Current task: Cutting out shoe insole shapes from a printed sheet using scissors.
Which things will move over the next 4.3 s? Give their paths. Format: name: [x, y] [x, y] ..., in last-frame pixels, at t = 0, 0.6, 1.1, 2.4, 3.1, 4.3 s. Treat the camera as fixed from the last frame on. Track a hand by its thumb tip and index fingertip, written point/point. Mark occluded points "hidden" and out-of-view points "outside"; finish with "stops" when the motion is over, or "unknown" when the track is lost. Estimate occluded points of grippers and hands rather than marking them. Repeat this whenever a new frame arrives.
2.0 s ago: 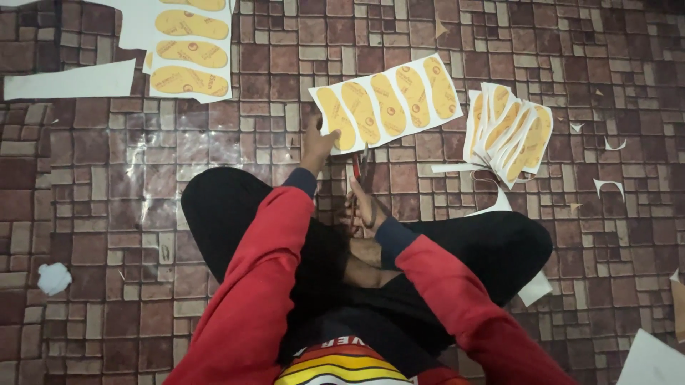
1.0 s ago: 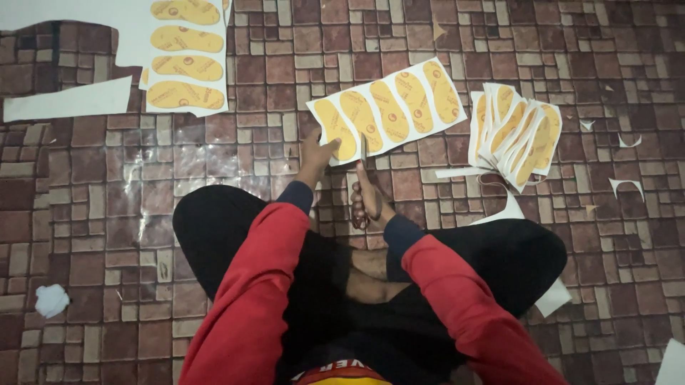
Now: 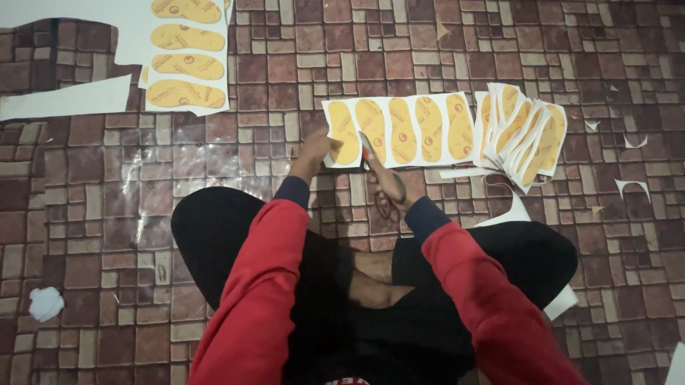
red-handled scissors: [374, 164] [374, 158] [370, 152] [378, 156] [362, 182] [369, 161]
white sheet with yellow insoles: [400, 130] [402, 135] [401, 136] [423, 144] [389, 116] [398, 128]
left hand: [352, 144]/[342, 129] [349, 146]/[339, 132] [356, 149]/[344, 136] [366, 154]/[359, 151] [349, 124]/[338, 128] [356, 138]/[349, 143]
right hand: [367, 156]/[366, 176] [366, 154]/[371, 180] [362, 145]/[364, 173] [379, 176]/[390, 169] [338, 189]/[343, 213] [360, 155]/[362, 185]

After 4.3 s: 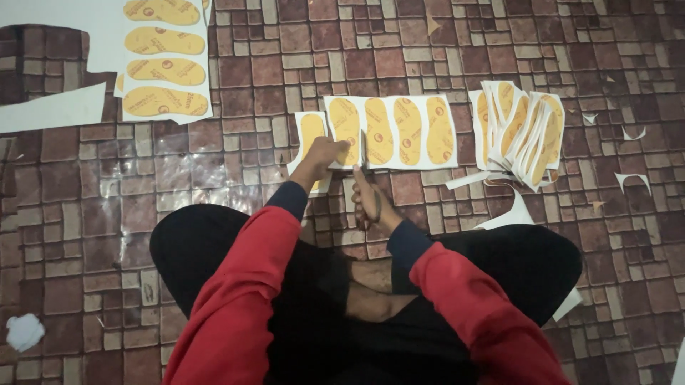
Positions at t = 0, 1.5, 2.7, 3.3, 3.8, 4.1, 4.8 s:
red-handled scissors: [363, 171] [378, 156] [385, 164] [366, 191] [371, 174] [370, 176] [376, 167]
white sheet with yellow insoles: [392, 133] [397, 144] [416, 155] [378, 123] [380, 124] [381, 126] [381, 136]
left hand: [349, 144]/[341, 150] [348, 153]/[339, 152] [318, 139]/[304, 123] [354, 130]/[341, 131] [363, 132]/[339, 129] [359, 131]/[336, 129] [356, 140]/[339, 137]
right hand: [353, 165]/[356, 195] [375, 146]/[374, 174] [384, 191]/[391, 181] [364, 188]/[354, 214] [368, 167]/[356, 195] [369, 189]/[364, 196] [369, 164]/[370, 186]

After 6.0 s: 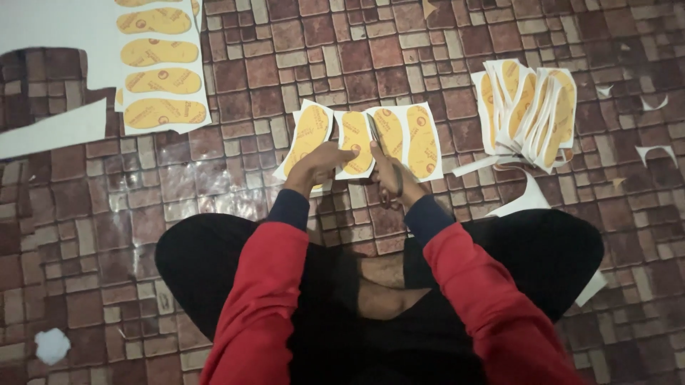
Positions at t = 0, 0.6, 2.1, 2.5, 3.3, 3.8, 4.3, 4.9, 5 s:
red-handled scissors: [379, 148] [398, 143] [366, 168] [371, 165] [378, 161] [383, 154] [385, 145] [391, 143] [392, 141]
white sheet with yellow insoles: [390, 142] [413, 152] [375, 121] [375, 120] [376, 125] [380, 129] [377, 132] [400, 138] [400, 138]
single yellow insole cutout: hidden [351, 113] [324, 126] stops
left hand: [355, 153]/[346, 161] [349, 134]/[342, 122] [361, 131]/[347, 131] [358, 130]/[344, 129] [361, 137]/[347, 140] [363, 145]/[352, 145] [357, 144]/[345, 142] [356, 149]/[346, 152] [358, 145]/[348, 146]
right hand: [368, 141]/[373, 170] [374, 147]/[385, 156] [360, 162]/[350, 190] [368, 157]/[358, 188] [372, 155]/[366, 182] [378, 145]/[370, 175] [387, 148]/[376, 167] [397, 151]/[386, 157] [391, 151]/[388, 157]

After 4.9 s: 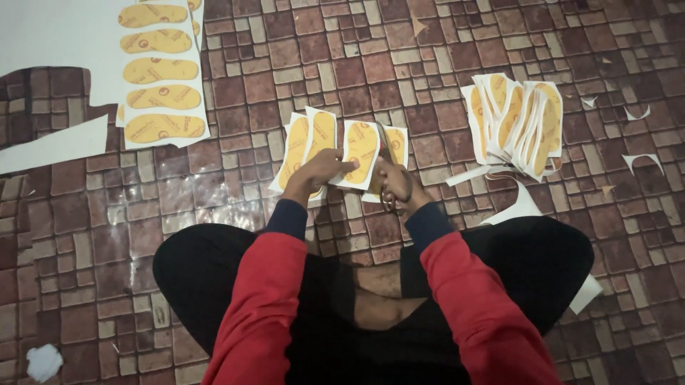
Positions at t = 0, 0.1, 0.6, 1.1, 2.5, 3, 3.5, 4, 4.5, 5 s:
red-handled scissors: [386, 156] [388, 155] [404, 163] [362, 161] [412, 137] [475, 141] [344, 152] [205, 143] [170, 145] [176, 133]
white sheet with yellow insoles: [161, 71] [161, 71] [161, 71] [161, 71] [161, 71] [161, 71] [161, 71] [161, 71] [130, 82] [174, 77]
single yellow insole cutout: [359, 153] [360, 148] [384, 165] [305, 156] [382, 137] [450, 144] [445, 162] stops
left hand: [353, 163]/[342, 166] [354, 159]/[344, 160] [384, 175]/[374, 160] [327, 159]/[316, 148] [392, 142]/[364, 125] [456, 146]/[435, 140] [330, 132]/[315, 125] [196, 138]/[192, 151] [166, 141]/[156, 160] [182, 126]/[177, 142]
right hand: [393, 164]/[382, 170] [387, 164]/[385, 170] [384, 171]/[396, 175] [341, 176]/[345, 171] [378, 141]/[395, 127] [455, 152]/[480, 144] [333, 161]/[336, 167] [210, 153]/[196, 140] [197, 147]/[173, 128] [212, 146]/[202, 139]

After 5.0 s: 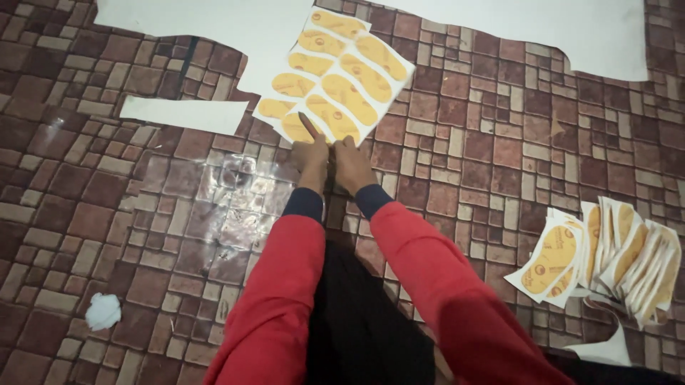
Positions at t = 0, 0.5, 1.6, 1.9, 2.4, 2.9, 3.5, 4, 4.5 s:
red-handled scissors: [319, 140] [439, 180] [464, 267] [465, 253] [466, 251] [467, 244] [476, 238] [482, 225] [488, 227]
white sheet with yellow insoles: [349, 94] [475, 147] [504, 194] [505, 198] [502, 198] [505, 202] [507, 206] [521, 213] [517, 212]
left hand: [328, 137]/[310, 146] [423, 170]/[403, 162] [451, 202]/[420, 192] [459, 206]/[434, 193] [451, 208]/[430, 196] [453, 216]/[439, 209] [459, 220]/[437, 210] [464, 228]/[446, 221] [455, 223]/[440, 215]
right hand: [345, 163]/[338, 154] [439, 197]/[440, 191] [469, 269]/[441, 282] [469, 243]/[439, 260] [463, 249]/[452, 275] [463, 242]/[446, 264] [477, 224]/[464, 251] [488, 213]/[481, 238] [491, 210]/[487, 239]

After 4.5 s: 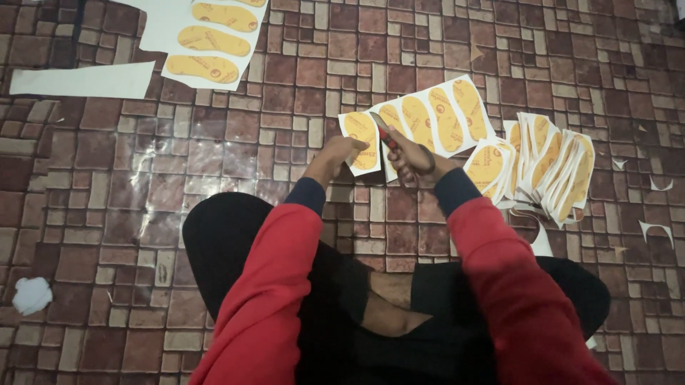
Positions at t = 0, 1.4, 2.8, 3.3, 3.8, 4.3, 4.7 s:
red-handled scissors: [392, 143] [393, 149] [381, 180] [386, 170] [388, 163] [392, 156] [397, 156]
white sheet with yellow insoles: [417, 125] [431, 124] [403, 130] [402, 133] [405, 142] [412, 146] [435, 145]
left hand: [366, 147]/[357, 145] [345, 141]/[324, 119] [365, 140]/[342, 131] [363, 149]/[352, 140] [366, 158]/[357, 153] [382, 163]/[374, 157] [379, 167]/[364, 154]
right hand: [389, 124]/[394, 156] [388, 173]/[400, 160] [377, 177]/[374, 205] [384, 166]/[388, 195] [379, 160]/[381, 189] [384, 145]/[383, 175] [393, 145]/[391, 176]

